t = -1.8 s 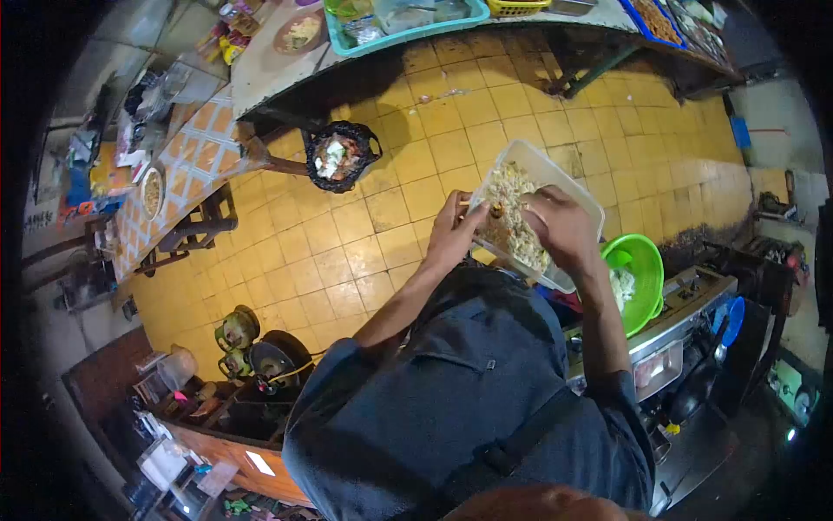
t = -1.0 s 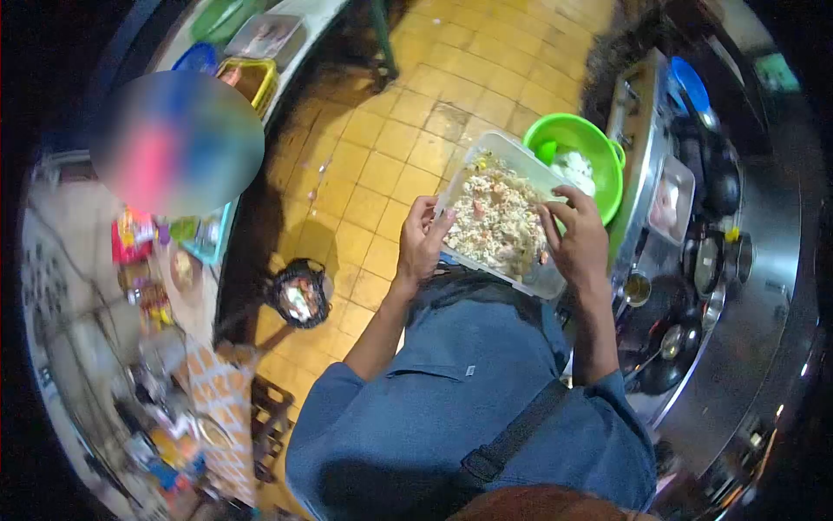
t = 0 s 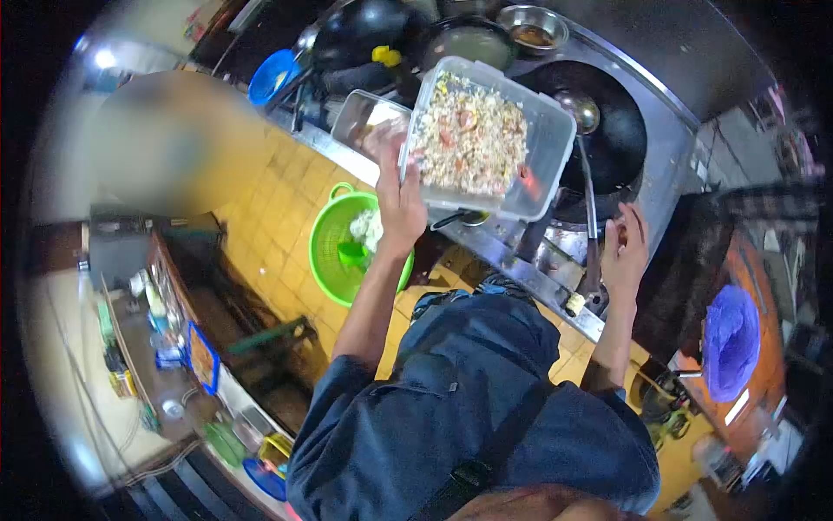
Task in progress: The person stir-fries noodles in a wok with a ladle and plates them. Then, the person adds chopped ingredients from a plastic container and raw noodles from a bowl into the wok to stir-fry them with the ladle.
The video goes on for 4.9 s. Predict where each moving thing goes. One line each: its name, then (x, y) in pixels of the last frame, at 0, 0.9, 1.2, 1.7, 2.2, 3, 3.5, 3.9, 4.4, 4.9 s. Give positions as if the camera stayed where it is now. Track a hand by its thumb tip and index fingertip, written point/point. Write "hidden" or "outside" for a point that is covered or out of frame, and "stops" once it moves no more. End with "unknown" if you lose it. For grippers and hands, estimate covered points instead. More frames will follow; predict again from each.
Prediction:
clear plastic container: (489, 138) (542, 114) (546, 126) (483, 94) (271, 352) outside outside outside hidden hidden
chopped ingredients: (471, 141) (525, 171) (515, 160) stops
left hand: (414, 147)/(410, 128) (485, 123)/(504, 101) (488, 133)/(511, 118) (436, 137)/(417, 108) (283, 389)/(274, 380) outside outside (378, 490)/(382, 486) (265, 443)/(268, 444) (213, 355)/(219, 357)
right hand: (610, 214)/(619, 196) (597, 269)/(607, 260) (596, 265)/(603, 255) (576, 259)/(581, 248) (363, 307)/(364, 299) (373, 508)/(365, 499) (348, 404)/(348, 394) (257, 391)/(257, 386) (228, 372)/(232, 360) (191, 225)/(196, 214)

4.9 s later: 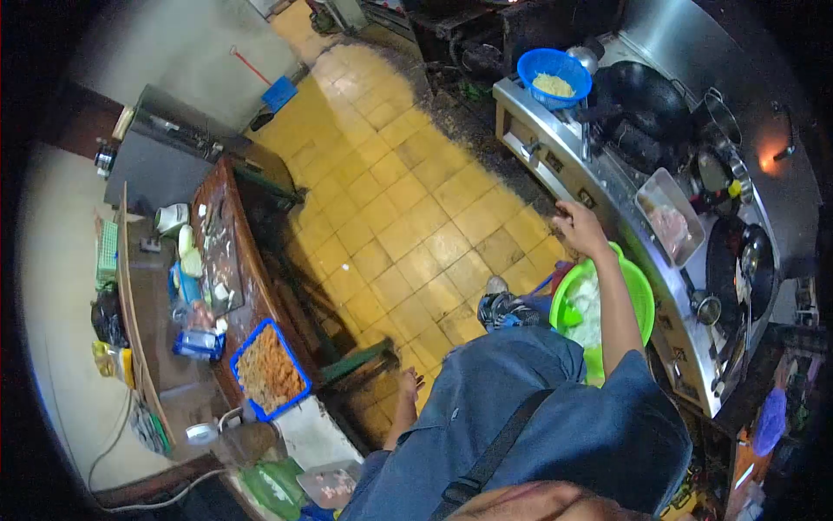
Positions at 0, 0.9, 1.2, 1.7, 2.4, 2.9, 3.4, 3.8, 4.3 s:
left hand: (411, 362)/(413, 364) (379, 181)/(381, 184) (398, 171)/(400, 178) (406, 159)/(407, 165) (423, 153)/(424, 158) (422, 156)/(422, 162) (421, 159)/(421, 164) (421, 159)/(423, 165) (427, 150)/(427, 156)
right hand: (557, 218)/(561, 204) (544, 99)/(561, 81) (556, 92)/(559, 85) (547, 97)/(555, 84) (554, 69)/(556, 62) (555, 64)/(554, 59) (543, 88)/(551, 83) (558, 75)/(561, 74) (549, 76)/(555, 71)

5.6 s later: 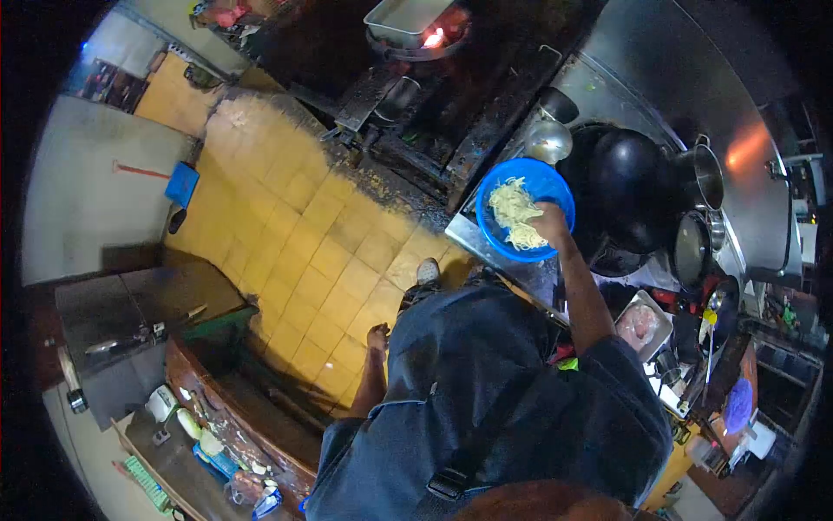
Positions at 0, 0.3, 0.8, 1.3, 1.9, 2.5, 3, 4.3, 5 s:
large handful of noodles: (515, 208) (530, 213) (515, 206) (516, 214) (657, 233) (715, 331) (705, 329) stops
left hand: (388, 320)/(386, 319) (386, 307)/(387, 308) (378, 291)/(379, 290) (370, 308)/(369, 309) (440, 282)/(437, 279) (452, 288)/(446, 285) (444, 277)/(441, 276) (391, 279)/(394, 277) (400, 310)/(401, 309)
right hand: (528, 218)/(534, 201) (547, 210)/(550, 197) (518, 230)/(529, 198) (523, 225)/(534, 211) (715, 264)/(705, 237) (732, 338)/(735, 337) (756, 309)/(754, 301) (564, 196)/(563, 187) (512, 226)/(513, 223)

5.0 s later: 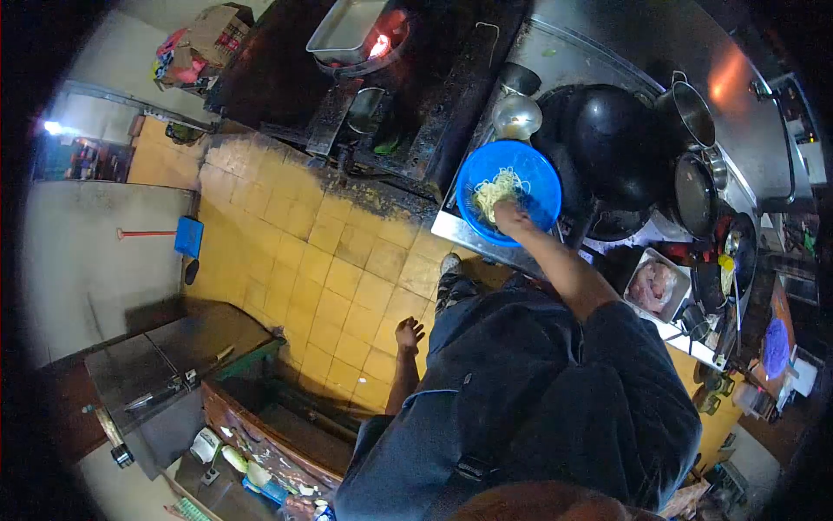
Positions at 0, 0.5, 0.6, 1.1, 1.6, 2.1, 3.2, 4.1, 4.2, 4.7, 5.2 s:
small handful of noodles: (496, 197) (513, 191) (531, 182) (765, 228) (768, 282) hidden hidden hidden hidden hidden hidden
left hand: (411, 314)/(412, 313) (419, 302)/(419, 301) (419, 298)/(419, 298) (441, 275)/(437, 275) (467, 270)/(462, 269) (481, 285)/(474, 285) (469, 303)/(466, 303) (453, 305)/(448, 306) (450, 305)/(446, 302) (444, 287)/(444, 287) (501, 334)/(496, 333)
right hand: (500, 209)/(502, 206) (533, 191)/(526, 179) (536, 185)/(532, 176) (771, 232)/(766, 218) (766, 285)/(770, 282) (697, 206)/(697, 198) (685, 209)/(683, 207) (711, 205)/(711, 207) (721, 211)/(721, 215) (700, 472)/(694, 469) (462, 509)/(461, 514)

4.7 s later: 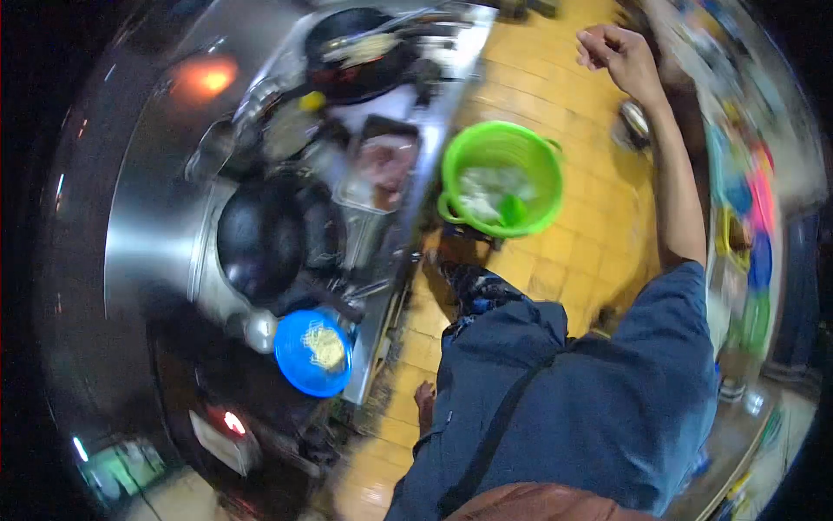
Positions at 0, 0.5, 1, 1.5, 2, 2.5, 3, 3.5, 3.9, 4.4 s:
long metal ladle: (388, 27) (388, 27) (388, 27) (388, 27) (388, 27) (381, 29) (408, 2) outside (391, 22) (380, 8)
left hand: (422, 375)/(424, 373) (465, 318)/(467, 321) (691, 206)/(687, 206) (696, 87)/(694, 87) outside (499, 8)/(492, 12) (463, 34)/(461, 39) (467, 18)/(469, 21) outside (442, 31)/(434, 45)
right hand: (583, 33)/(583, 45) (674, 344)/(682, 340) (691, 230)/(691, 222) (654, 170)/(654, 169) (513, 8)/(508, 7) outside/(421, 5) outside outside outside outside

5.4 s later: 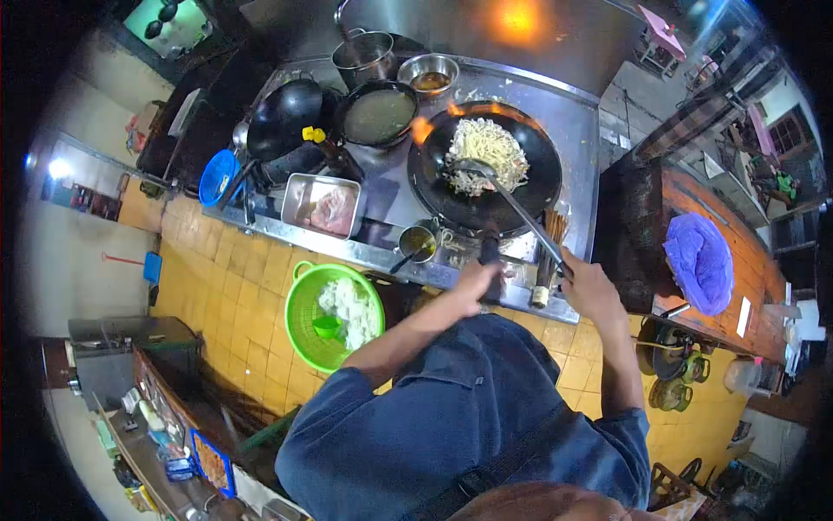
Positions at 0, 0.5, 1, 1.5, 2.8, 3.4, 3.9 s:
black wok with handle: (488, 172) (489, 170) (489, 145) (489, 146) (483, 161) (491, 145) (487, 164)
long metal ladle: (518, 211) (543, 198) (544, 180) (505, 198) (528, 185) (516, 195) (507, 200)
left hand: (506, 263)/(502, 268) (498, 269)/(496, 277) (487, 238)/(483, 234) (485, 236)/(482, 232) (482, 247)/(479, 249) (482, 237)/(480, 233) (495, 230)/(494, 237)
right hand: (570, 278)/(569, 248) (594, 277)/(594, 247) (558, 250)/(567, 226) (540, 259)/(544, 239) (561, 273)/(569, 242) (526, 255)/(528, 248) (556, 262)/(558, 235)

